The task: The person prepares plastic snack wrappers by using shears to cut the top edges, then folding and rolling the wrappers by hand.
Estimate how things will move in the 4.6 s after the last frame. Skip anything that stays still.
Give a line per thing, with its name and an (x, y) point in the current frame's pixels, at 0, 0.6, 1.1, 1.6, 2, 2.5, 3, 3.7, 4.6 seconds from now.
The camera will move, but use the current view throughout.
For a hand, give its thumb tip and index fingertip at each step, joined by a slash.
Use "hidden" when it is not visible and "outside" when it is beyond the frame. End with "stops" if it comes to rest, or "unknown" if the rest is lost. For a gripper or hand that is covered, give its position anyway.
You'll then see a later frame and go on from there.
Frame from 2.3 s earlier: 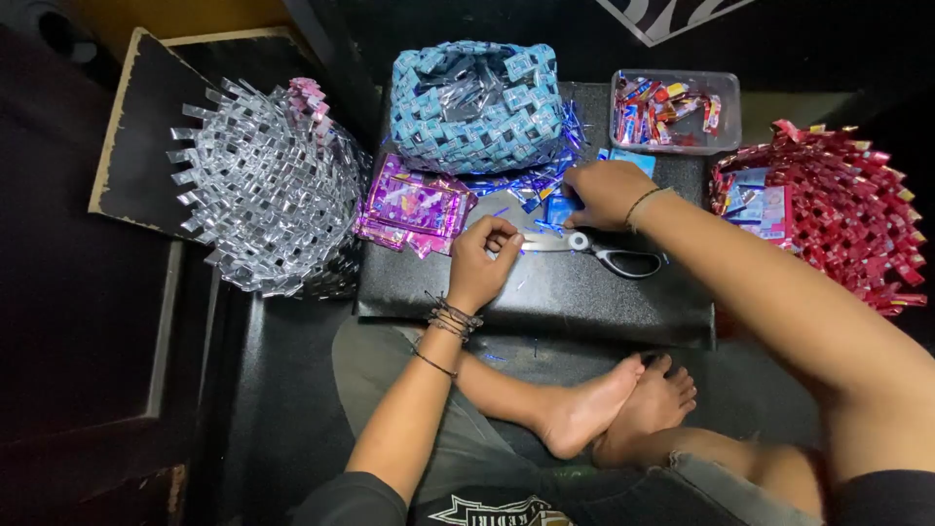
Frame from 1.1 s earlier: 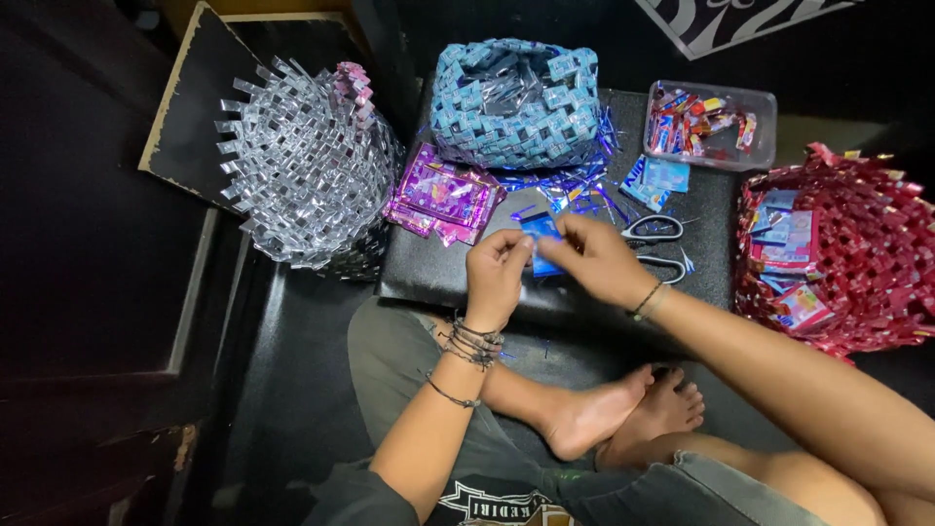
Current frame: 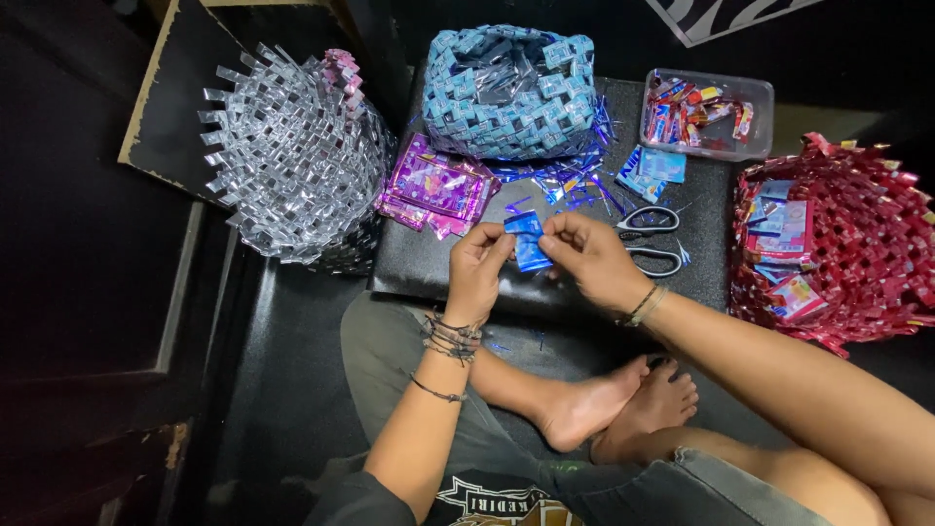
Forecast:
blue foil snack wrapper: (527, 241) (518, 238) (540, 226) (540, 240) (521, 247) (543, 255) (537, 267) (536, 255) (572, 287)
black and white handled shears: (612, 238) (612, 238) (612, 238) (612, 238) (600, 240) (604, 239) (602, 240) (627, 254) (610, 264)
left hand: (513, 234)/(516, 237) (504, 229)/(508, 234) (525, 235)/(530, 232) (545, 247)/(557, 239) (531, 240)/(546, 236) (546, 258)/(561, 265) (540, 258)/(556, 266) (535, 257)/(542, 266) (585, 277)/(574, 308)
right hand: (542, 241)/(541, 238) (540, 241)/(527, 243) (557, 238)/(557, 253) (560, 262)/(561, 271) (608, 244)/(612, 228) (626, 262)/(624, 229) (635, 265)/(615, 221) (631, 296)/(623, 242) (609, 305)/(603, 241)

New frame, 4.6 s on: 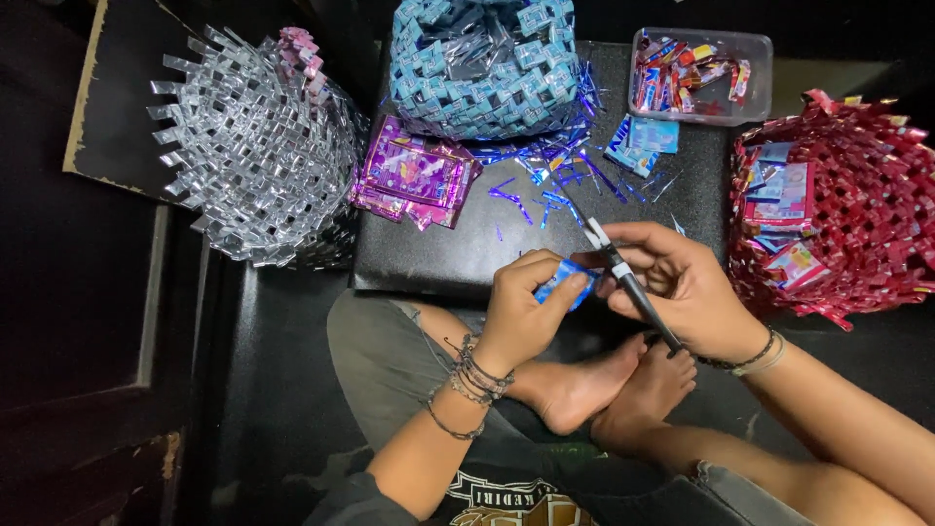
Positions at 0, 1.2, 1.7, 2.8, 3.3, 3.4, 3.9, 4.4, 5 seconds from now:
blue foil snack wrapper: (568, 282) (524, 263) (525, 262) (527, 263) (533, 267) (525, 263) (510, 241) (529, 233) (516, 230)
black and white handled shears: (609, 254) (598, 276) (597, 278) (600, 281) (599, 281) (602, 273) (598, 251) (603, 238) (603, 238)
left hand: (583, 272)/(571, 304) (537, 261)/(531, 273) (537, 260)/(538, 265) (540, 266)/(535, 278) (548, 272)/(533, 287) (539, 261)/(523, 279) (515, 239)/(529, 241) (525, 236)/(552, 232) (509, 233)/(538, 219)
right hand: (610, 299)/(600, 228) (618, 330)/(597, 272) (620, 331)/(597, 274) (626, 328)/(599, 281) (625, 327)/(598, 280) (625, 319)/(602, 272) (617, 290)/(619, 244) (587, 253)/(579, 226) (529, 221)/(533, 216)

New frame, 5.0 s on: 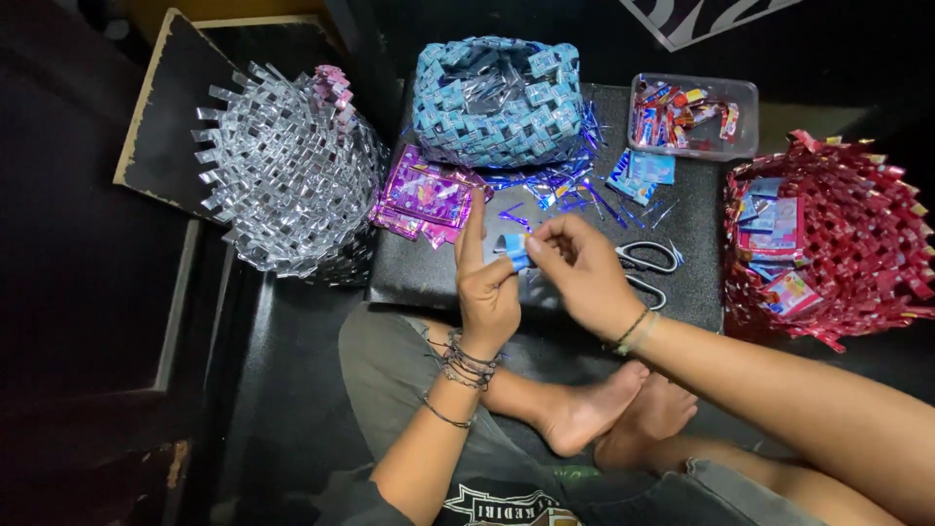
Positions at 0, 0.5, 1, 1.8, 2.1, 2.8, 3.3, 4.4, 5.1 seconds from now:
blue foil snack wrapper: (519, 251) (529, 264) (525, 256) (532, 250) (529, 250) (529, 261) (532, 270) (540, 277) (521, 254)
black and white handled shears: (606, 262) (606, 262) (606, 262) (590, 258) (596, 256) (605, 272) (603, 274) (599, 280) (599, 260)
left hand: (512, 254)/(538, 241) (521, 260)/(538, 244) (525, 257)/(538, 244) (538, 250)/(550, 255) (534, 251)/(547, 256) (534, 268)/(543, 278) (538, 274)/(546, 276) (547, 282)/(554, 282) (528, 254)/(542, 240)
right hand: (530, 243)/(534, 239) (543, 255)/(541, 250) (540, 274)/(534, 278) (621, 288)/(619, 248) (627, 284)/(619, 239) (621, 325)/(608, 269) (628, 326)/(606, 273) (626, 322)/(603, 285) (620, 294)/(620, 255)

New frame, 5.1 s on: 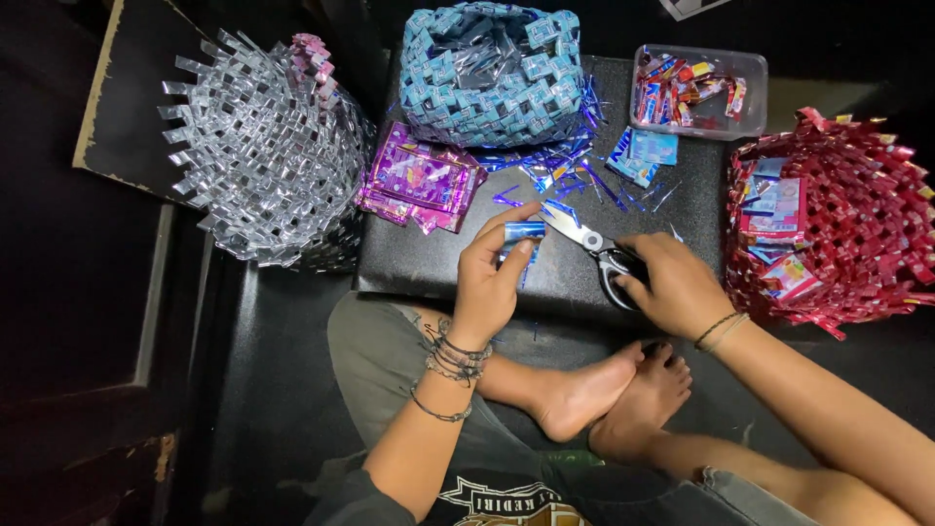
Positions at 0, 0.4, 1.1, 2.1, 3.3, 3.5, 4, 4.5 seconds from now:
blue foil snack wrapper: (522, 243) (555, 230) (557, 224) (570, 248) (571, 243) (557, 248) (576, 263) (595, 255)
left hand: (530, 243)/(545, 228) (562, 259)/(564, 208) (562, 258)/(561, 200) (553, 246)/(555, 243) (560, 259)/(563, 278) (543, 249)/(546, 266) (556, 253)/(572, 266) (572, 264)/(580, 277)
right hand: (621, 283)/(622, 242) (583, 259)/(577, 222) (570, 247)/(568, 216) (565, 274)/(583, 249) (591, 241)/(572, 223) (574, 244)/(557, 241) (593, 270)/(595, 278) (614, 253)/(621, 280)

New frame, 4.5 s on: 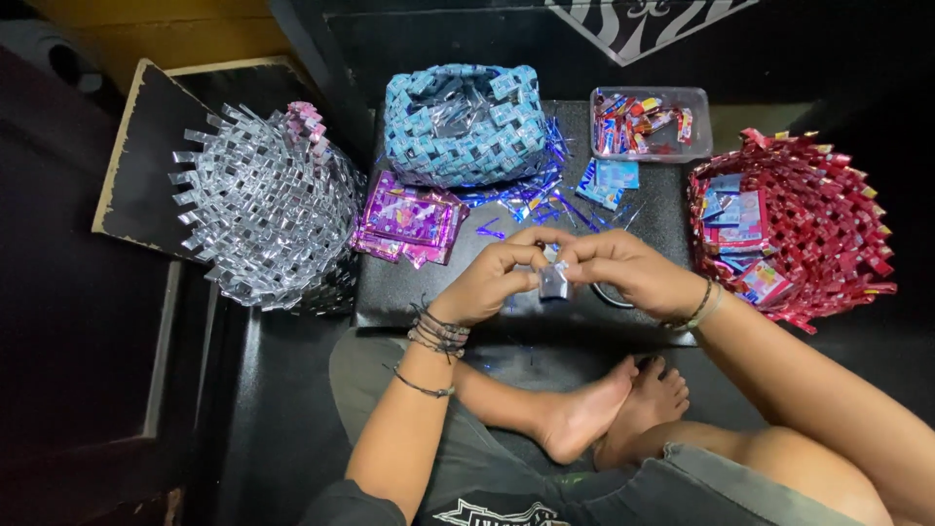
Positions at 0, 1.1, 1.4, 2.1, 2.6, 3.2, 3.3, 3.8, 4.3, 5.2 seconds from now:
blue foil snack wrapper: (554, 273) (528, 259) (524, 258) (524, 266) (513, 259) (492, 248) (502, 252) (492, 248) (493, 237) (495, 235)
left hand: (536, 283)/(545, 294) (524, 273)/(524, 260) (518, 268)/(524, 265) (516, 260)/(522, 261) (499, 259)/(511, 256) (474, 247)/(484, 261) (490, 245)/(491, 264) (491, 250)/(494, 259) (504, 247)/(504, 257) (499, 246)/(505, 254)
right hand: (569, 269)/(578, 292) (541, 268)/(537, 279) (533, 272)/(537, 289) (535, 278)/(548, 301) (524, 272)/(535, 275) (508, 238)/(506, 264) (516, 237)/(508, 260) (502, 256)/(507, 257) (508, 247)/(512, 253) (523, 234)/(512, 245)

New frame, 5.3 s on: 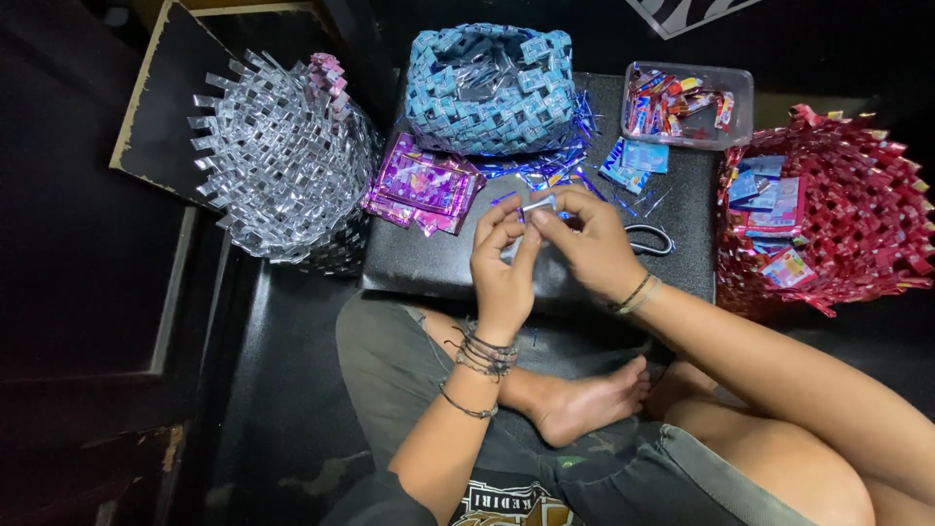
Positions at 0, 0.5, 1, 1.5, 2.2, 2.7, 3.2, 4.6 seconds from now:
blue foil snack wrapper: (538, 207) (527, 208) (530, 214) (523, 226) (530, 241) (536, 229) (542, 238) (541, 225)
left hand: (540, 229)/(542, 234) (523, 213)/(526, 219) (526, 220)/(528, 227) (511, 221)/(507, 226) (527, 231)/(527, 251) (518, 223)/(534, 232) (524, 231)/(532, 218) (545, 229)/(549, 216)
right hand: (532, 217)/(534, 224) (541, 217)/(537, 238) (541, 218)/(546, 234) (531, 236)/(543, 248) (535, 248)/(544, 245) (542, 234)/(546, 195) (550, 234)/(548, 218) (562, 219)/(563, 214)

